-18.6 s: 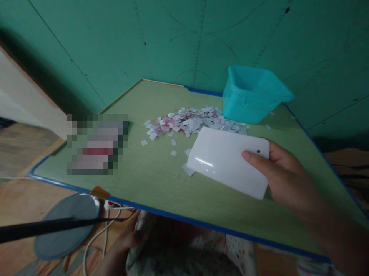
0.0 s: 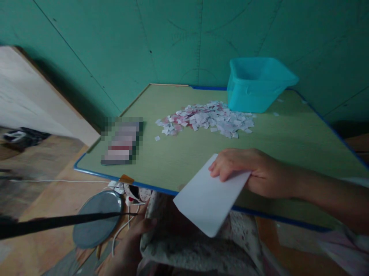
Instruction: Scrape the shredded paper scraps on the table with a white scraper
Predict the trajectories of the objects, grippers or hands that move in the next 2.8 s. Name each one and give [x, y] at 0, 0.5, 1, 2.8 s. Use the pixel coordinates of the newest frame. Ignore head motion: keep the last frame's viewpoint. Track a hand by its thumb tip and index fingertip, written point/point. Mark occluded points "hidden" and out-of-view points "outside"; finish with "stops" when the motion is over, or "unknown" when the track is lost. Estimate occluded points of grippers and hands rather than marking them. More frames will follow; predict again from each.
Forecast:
white plastic scraper: [210, 195] [231, 145] [224, 163] [218, 170]
right hand: [235, 175]/[223, 185] [247, 150]/[244, 144] [234, 158]/[229, 145] [233, 168]/[224, 162]

